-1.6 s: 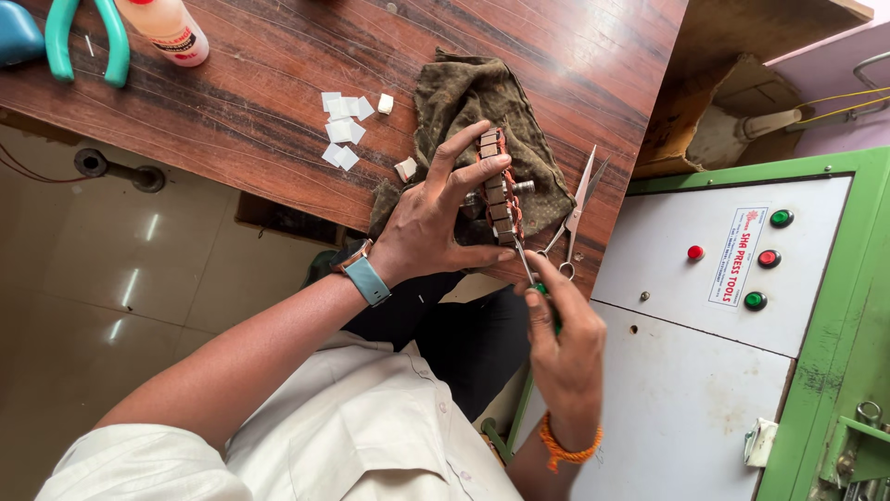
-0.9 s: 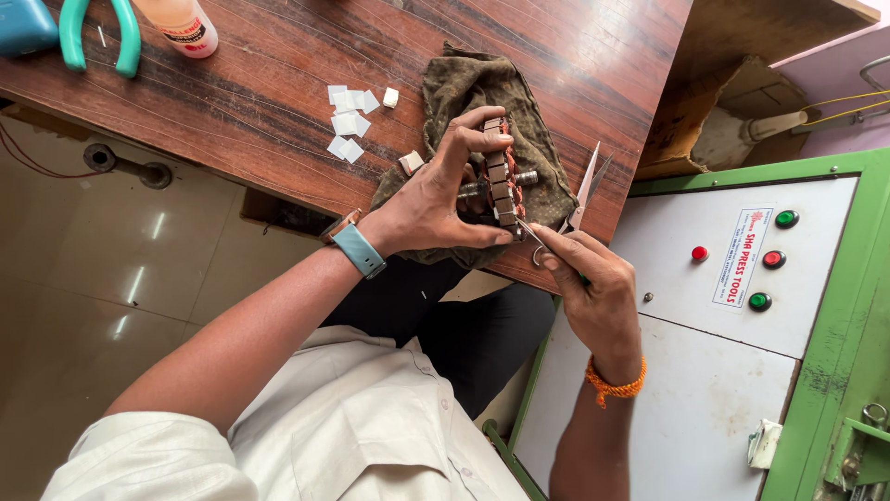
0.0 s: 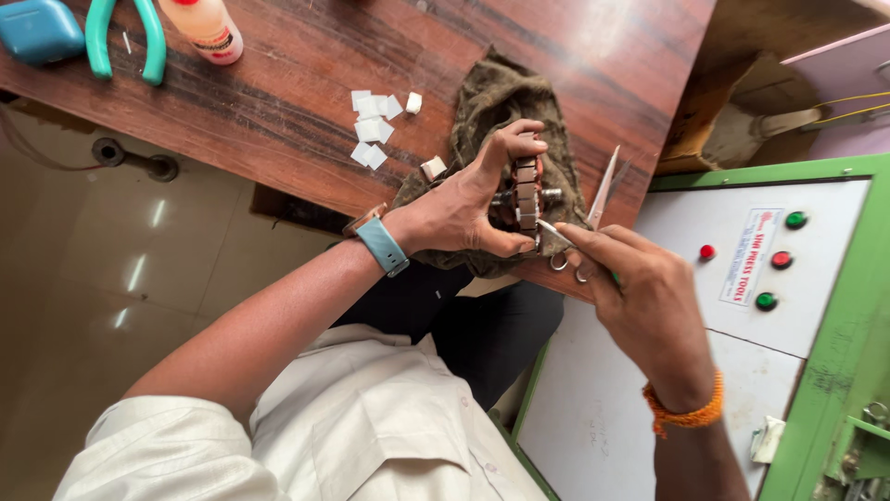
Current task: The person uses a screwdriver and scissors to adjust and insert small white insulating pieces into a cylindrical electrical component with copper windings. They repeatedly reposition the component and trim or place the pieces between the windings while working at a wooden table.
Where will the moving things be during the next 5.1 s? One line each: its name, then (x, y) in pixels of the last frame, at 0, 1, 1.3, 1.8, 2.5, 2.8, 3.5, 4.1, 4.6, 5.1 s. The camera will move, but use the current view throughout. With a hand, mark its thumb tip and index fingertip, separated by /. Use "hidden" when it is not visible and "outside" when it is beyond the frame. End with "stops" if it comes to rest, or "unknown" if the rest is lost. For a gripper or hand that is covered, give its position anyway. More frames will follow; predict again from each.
copper-wound stator with shaft: (527, 192) (530, 187) (526, 184) (545, 187) (549, 207) (558, 205) (554, 203) (552, 196) (558, 202) (552, 207)
green-handled screwdriver: (570, 244) (550, 262) (535, 269) (577, 306) (556, 274) (561, 277) (554, 277) (561, 285) (606, 262) (594, 253)
left hand: (527, 249)/(538, 146) (533, 237)/(531, 118) (558, 242)/(512, 170) (540, 203)/(536, 167) (546, 223)/(562, 190) (562, 222)/(588, 176) (546, 221)/(598, 147) (543, 211)/(568, 182) (559, 219)/(572, 186) (553, 222)/(570, 190)
right hand: (577, 256)/(565, 221) (535, 246)/(558, 213) (519, 244)/(541, 213) (562, 287)/(572, 267) (535, 246)/(599, 228) (554, 248)/(596, 244) (545, 242)/(576, 245) (550, 258)/(561, 249) (603, 260)/(605, 232) (598, 260)/(594, 235)

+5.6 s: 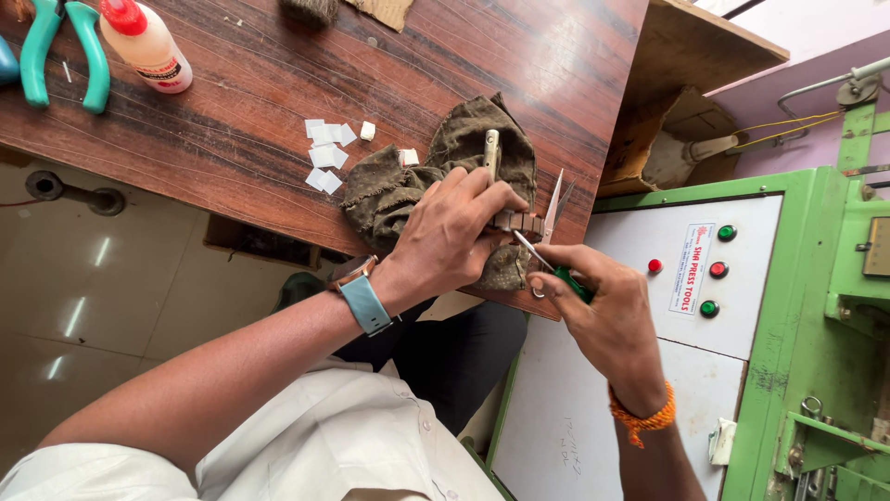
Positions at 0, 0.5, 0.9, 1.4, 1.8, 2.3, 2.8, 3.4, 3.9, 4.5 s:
copper-wound stator with shaft: (509, 223) (509, 236) (507, 238) (486, 260) (484, 265) (510, 237) (488, 197) (483, 172) (484, 166) (453, 157)
green-handled screwdriver: (559, 273) (572, 263) (611, 268) (630, 305) (621, 319) (611, 358) (598, 385) (486, 322) (502, 307) (514, 315)
left hand: (503, 234)/(517, 208) (503, 255)/(527, 231) (507, 258)/(525, 224) (474, 280)/(481, 253) (471, 286)/(478, 255) (500, 257)/(513, 225) (476, 226)/(517, 184) (503, 242)/(519, 118) (494, 228)/(505, 123) (478, 221)/(451, 96)
right hand: (534, 275)/(536, 244) (554, 275)/(556, 250) (622, 259)/(614, 233) (622, 330)/(646, 289) (649, 326)/(608, 311) (653, 326)/(644, 315) (640, 368)/(626, 341) (490, 323)/(486, 291) (510, 297)/(497, 280) (523, 300)/(508, 286)

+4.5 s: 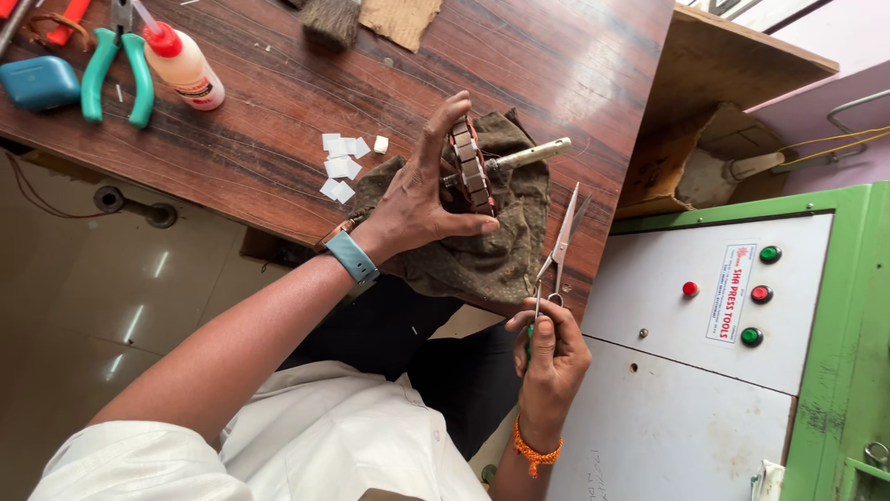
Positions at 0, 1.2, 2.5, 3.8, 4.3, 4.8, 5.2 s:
copper-wound stator with shaft: (470, 170) (472, 187) (499, 203) (539, 218) (514, 210) (517, 215) (545, 215)
green-handled screwdriver: (533, 331) (511, 277) (525, 276) (580, 252) (544, 284) (560, 287) (567, 271)
left hand: (495, 234)/(467, 110) (495, 254)/(475, 127) (492, 271)/(505, 146) (528, 287)/(572, 182) (528, 268)/(534, 170) (528, 270)/(537, 176) (535, 273)/(576, 170)
right hand: (542, 316)/(527, 302) (518, 276)/(528, 247) (495, 261)/(488, 227) (632, 212)/(598, 202) (546, 289)/(558, 253) (550, 284)/(550, 248) (565, 269)/(568, 241)

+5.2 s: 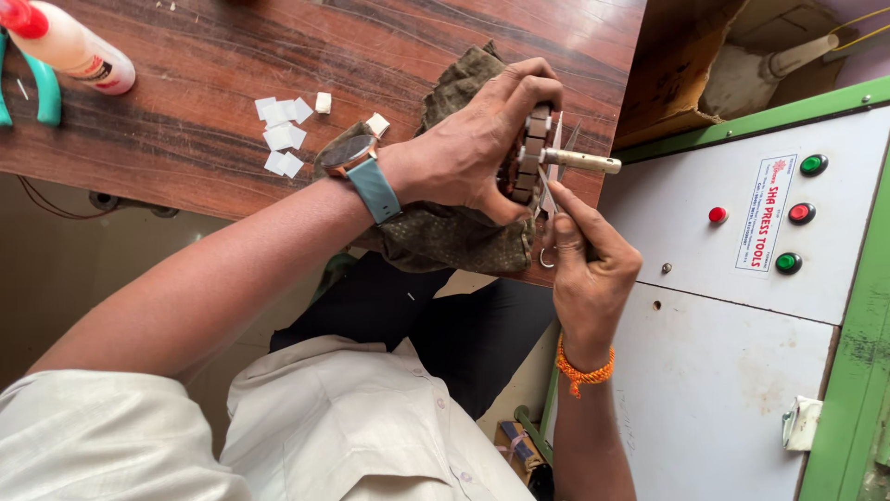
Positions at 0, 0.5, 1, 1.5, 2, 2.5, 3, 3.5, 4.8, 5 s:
copper-wound stator with shaft: (530, 153) (532, 142) (524, 133) (527, 123) (542, 116) (511, 174) stops
green-handled screwdriver: (559, 216) (542, 210) (587, 261) (587, 198) (617, 252) (669, 296) (668, 252) (637, 226) (627, 196) (631, 194)
left hand: (527, 220)/(559, 93) (534, 210)/(549, 84) (550, 204)/(522, 72) (508, 132)/(516, 81) (524, 134)/(536, 81) (492, 193)/(511, 147) (497, 202)/(511, 157) (504, 208)/(517, 156) (515, 193)/(529, 159) (515, 191)/(530, 157)
right hand: (556, 213)/(558, 180) (539, 208)/(548, 171) (591, 252)/(598, 222) (590, 208)/(622, 164) (594, 285)/(640, 232) (649, 307)/(640, 275) (638, 227)/(651, 202) (614, 230)/(634, 192) (638, 206)/(637, 160) (629, 207)/(633, 157)

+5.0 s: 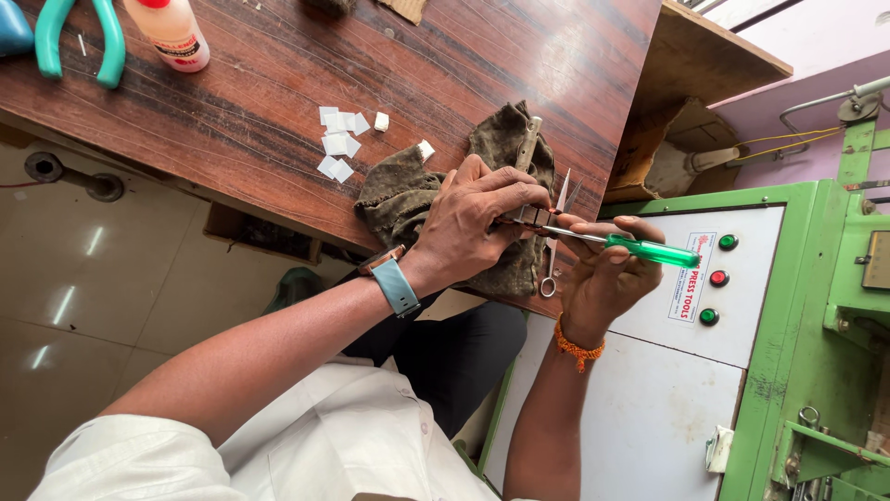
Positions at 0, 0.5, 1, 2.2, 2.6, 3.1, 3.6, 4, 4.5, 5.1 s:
copper-wound stator with shaft: (528, 216) (528, 210) (529, 209) (498, 202) (503, 198) (531, 194) (528, 197) (534, 197) (529, 199) (526, 183)
green-handled screwdriver: (623, 244) (629, 243) (628, 251) (599, 257) (598, 246) (610, 229) (622, 208) (613, 207) (682, 228) (542, 217)
left hand: (524, 228)/(545, 202) (529, 221)/(547, 194) (536, 225)/(548, 194) (498, 224)/(504, 191) (508, 221)/(515, 182) (533, 212)/(555, 175) (531, 210)/(555, 183) (526, 207)/(557, 178) (533, 212)/(553, 178) (519, 194)/(535, 160)
right hand: (625, 253)/(623, 215) (617, 248)/(621, 224) (612, 254)/(620, 232) (587, 265)/(595, 234) (570, 230)/(587, 215) (577, 209)/(590, 205) (605, 197)/(608, 187) (585, 200)/(590, 191) (668, 227)/(658, 217) (553, 227)/(582, 193)

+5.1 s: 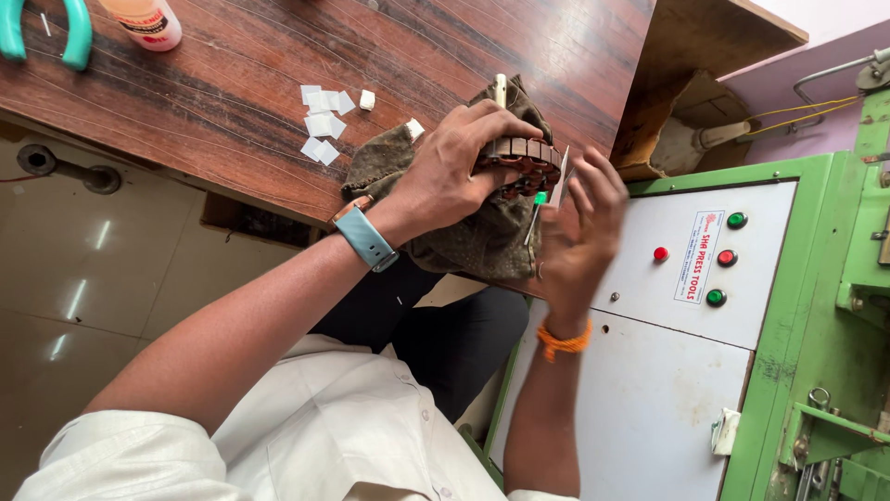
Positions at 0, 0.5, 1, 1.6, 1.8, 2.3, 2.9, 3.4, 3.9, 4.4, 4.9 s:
copper-wound stator with shaft: (520, 161) (515, 160) (526, 177) (523, 143) (526, 156) (510, 145) stops
steel scissors: (558, 192) (558, 192) (558, 192) (558, 192) (558, 192) (558, 192) (558, 192) (558, 192) (519, 215) (529, 216) (528, 236)
dark olive cloth rag: (459, 216) (459, 216) (459, 216) (459, 216) (459, 216) (459, 216) (459, 216) (459, 216) (459, 216) (443, 201) (428, 178)
small white insulating paper square: hidden hidden hidden hidden hidden hidden (355, 231) (411, 234) (465, 243) (468, 294) (471, 252)
left hand: (514, 173)/(530, 137) (513, 181)/(531, 142) (518, 195)/(542, 156) (525, 156)/(547, 124) (545, 155)/(560, 116) (362, 149)/(347, 90) (330, 221)/(341, 223) (408, 243)/(402, 227) (458, 249)/(469, 232) (470, 296)/(473, 280) (465, 251)/(464, 250)
right hand: (550, 207)/(580, 171) (535, 206)/(541, 172) (536, 207)/(548, 192) (530, 193)/(539, 161) (584, 253)/(589, 229) (549, 275)/(567, 278) (552, 276)/(556, 279) (554, 281)/(564, 270) (556, 283)/(574, 269) (568, 273)/(577, 262) (554, 305)/(591, 280)

